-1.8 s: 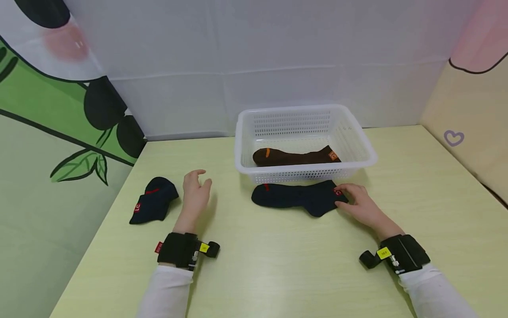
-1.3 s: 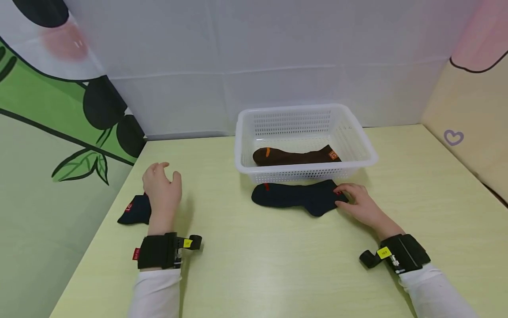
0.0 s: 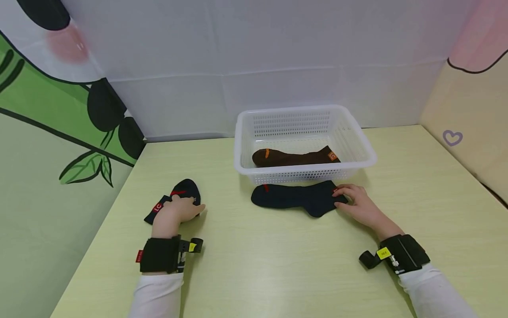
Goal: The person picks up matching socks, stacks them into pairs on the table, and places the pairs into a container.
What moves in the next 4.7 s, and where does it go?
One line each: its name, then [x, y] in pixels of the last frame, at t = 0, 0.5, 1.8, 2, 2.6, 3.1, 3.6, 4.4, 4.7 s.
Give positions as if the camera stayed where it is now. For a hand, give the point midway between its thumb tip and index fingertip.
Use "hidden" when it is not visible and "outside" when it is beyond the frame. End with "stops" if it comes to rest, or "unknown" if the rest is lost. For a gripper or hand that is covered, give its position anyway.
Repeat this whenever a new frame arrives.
navy sock with red marks: [176, 196] [207, 212] [259, 246] [262, 248] [274, 248] [286, 248] [288, 250] [281, 251] [281, 251]
left hand: [192, 203] [209, 204] [259, 246] [263, 246] [276, 252] [285, 258] [280, 247] [264, 241] [264, 242]
right hand: [327, 200] [327, 201] [327, 201] [327, 201] [327, 201] [326, 200] [329, 196] [287, 233] [282, 247]

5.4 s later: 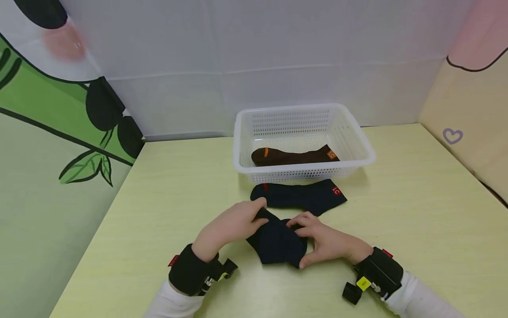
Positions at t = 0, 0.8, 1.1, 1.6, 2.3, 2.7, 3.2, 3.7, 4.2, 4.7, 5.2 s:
navy sock with red marks: [277, 240] [260, 223] [260, 228] [262, 227] [286, 237] [298, 240] [302, 239] [304, 243] [294, 249] [286, 241] [289, 241]
left hand: [258, 218] [229, 207] [226, 214] [220, 222] [241, 235] [251, 234] [262, 230] [271, 241] [280, 235] [287, 234] [289, 234]
right hand: [286, 255] [290, 240] [288, 240] [293, 230] [305, 228] [318, 235] [326, 231] [325, 242] [300, 241] [285, 232] [289, 225]

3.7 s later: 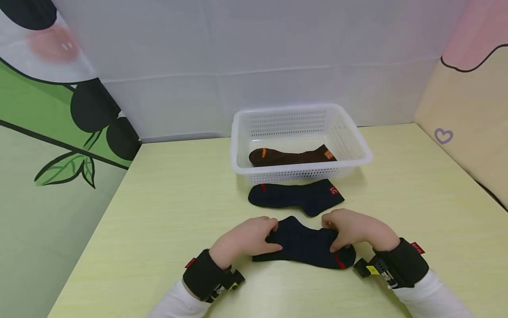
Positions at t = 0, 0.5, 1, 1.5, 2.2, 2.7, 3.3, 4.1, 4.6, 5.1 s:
navy sock with red marks: [302, 243] [292, 249] [284, 241] [287, 241] [291, 236] [291, 243] [297, 238] [306, 236] [308, 231] [309, 230]
left hand: [269, 241] [278, 235] [285, 234] [287, 234] [278, 212] [280, 226] [261, 217] [260, 237] [255, 235] [259, 229]
right hand: [323, 241] [298, 240] [283, 231] [287, 225] [285, 223] [285, 233] [310, 236] [320, 227] [330, 218] [332, 220]

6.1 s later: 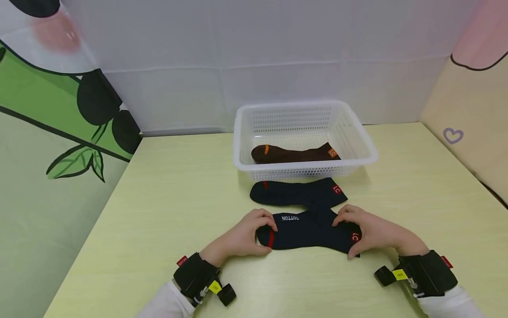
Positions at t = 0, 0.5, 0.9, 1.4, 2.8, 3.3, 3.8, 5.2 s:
navy sock with red marks: [311, 230] [311, 225] [311, 216] [309, 222] [309, 224] [307, 224] [307, 212] [299, 191]
left hand: [267, 239] [264, 229] [260, 217] [253, 203] [252, 210] [253, 219] [251, 205] [250, 186]
right hand: [331, 241] [336, 227] [336, 213] [333, 204] [333, 214] [335, 219] [338, 205] [329, 188]

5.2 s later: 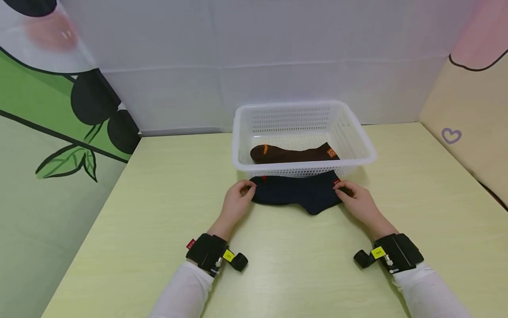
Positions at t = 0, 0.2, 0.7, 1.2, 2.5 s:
left hand: [249, 186] [249, 187] [244, 186] [248, 190] [243, 173]
right hand: [328, 189] [328, 188] [328, 190] [326, 186] [329, 173]

